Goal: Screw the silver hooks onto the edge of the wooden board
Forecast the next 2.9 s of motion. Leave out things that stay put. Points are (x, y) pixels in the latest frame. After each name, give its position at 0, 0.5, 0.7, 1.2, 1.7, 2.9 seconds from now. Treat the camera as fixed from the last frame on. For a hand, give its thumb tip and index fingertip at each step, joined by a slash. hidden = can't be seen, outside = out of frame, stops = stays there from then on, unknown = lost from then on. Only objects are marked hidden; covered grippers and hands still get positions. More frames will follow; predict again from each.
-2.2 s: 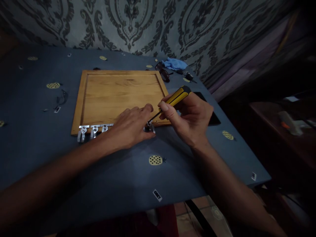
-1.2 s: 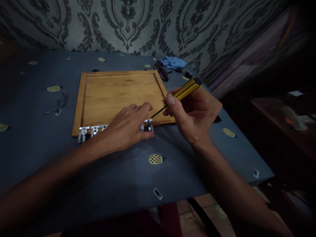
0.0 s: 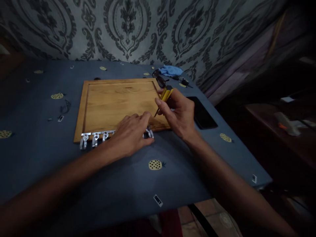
yellow and black screwdriver: (163, 99) (139, 107) stops
right hand: (154, 100)/(154, 97) (144, 107)/(141, 105) (155, 117)/(151, 117) (159, 135)/(149, 131) (159, 138)/(147, 134) (159, 138)/(149, 137)

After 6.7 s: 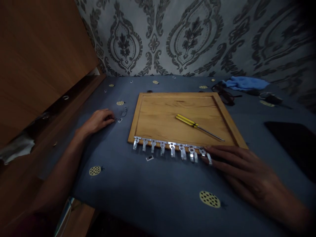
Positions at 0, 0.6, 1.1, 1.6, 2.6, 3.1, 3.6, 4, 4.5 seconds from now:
left hand: (116, 120)/(114, 121) (116, 112)/(114, 112) (204, 143)/(198, 145) (205, 148)/(200, 149) (204, 151)/(202, 149) (200, 167)/(209, 145) (199, 166)/(208, 136) (203, 169)/(210, 139) (206, 166)/(208, 137)

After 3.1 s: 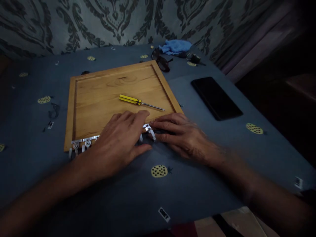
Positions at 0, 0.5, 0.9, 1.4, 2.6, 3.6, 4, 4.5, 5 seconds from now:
yellow and black screwdriver: (138, 102) (138, 102) (138, 102) (138, 102) (138, 98) (185, 106) (183, 108) (183, 109) (180, 110)
left hand: (147, 144)/(149, 120) (147, 143)/(147, 110) (151, 144)/(150, 113) (152, 140)/(148, 112) (152, 138)/(146, 118) (152, 139)/(149, 121) stops
right hand: (161, 139)/(150, 137) (159, 139)/(150, 137) (160, 138)/(148, 137) (159, 138)/(151, 138) (140, 101)/(132, 91) (168, 107)/(173, 108) (165, 111)/(170, 109) (166, 112)/(169, 111) (164, 114)/(167, 110)

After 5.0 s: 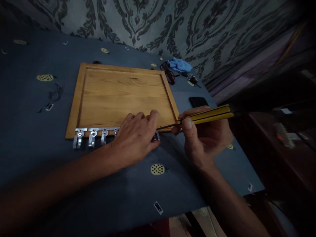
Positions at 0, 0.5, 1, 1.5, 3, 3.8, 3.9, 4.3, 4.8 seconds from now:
yellow and black screwdriver: (200, 118) (191, 108) (186, 100) (194, 105) (196, 111) (199, 109) (198, 109) (198, 114) (198, 116)
right hand: (182, 118)/(185, 116) (164, 120)/(173, 102) (164, 110)/(168, 106) (177, 112)/(176, 110) (187, 114)/(179, 97) (190, 109)/(183, 102) (188, 111)/(182, 104) (182, 115)/(184, 115) (179, 118)/(182, 118)

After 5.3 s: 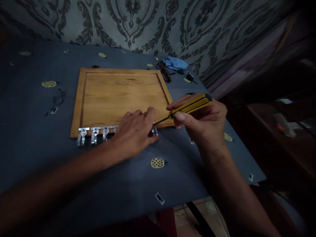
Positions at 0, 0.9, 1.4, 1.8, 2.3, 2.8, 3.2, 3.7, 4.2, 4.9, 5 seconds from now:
right hand: (172, 114)/(175, 112) (176, 105)/(179, 107) (176, 105)/(179, 107) (173, 107)/(177, 106) (169, 114)/(171, 101) (163, 117)/(171, 111) (167, 117)/(166, 111) (168, 115)/(165, 106) (160, 116)/(170, 116) (162, 112)/(172, 112) (162, 112)/(171, 113)

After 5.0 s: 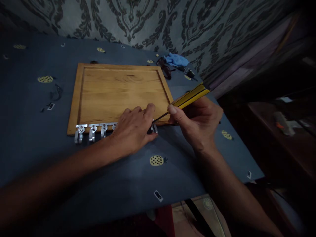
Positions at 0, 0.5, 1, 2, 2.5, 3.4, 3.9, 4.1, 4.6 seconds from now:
yellow and black screwdriver: (184, 101) (184, 102) (182, 99) (184, 98) (179, 100) (193, 96) (182, 98) (181, 98) (177, 94)
right hand: (161, 108)/(171, 109) (180, 102)/(171, 87) (166, 100)/(173, 101) (174, 92)/(180, 103) (172, 103)/(166, 97) (180, 91)/(180, 102) (169, 99)/(173, 105) (162, 101)/(171, 103) (171, 97)/(166, 94)

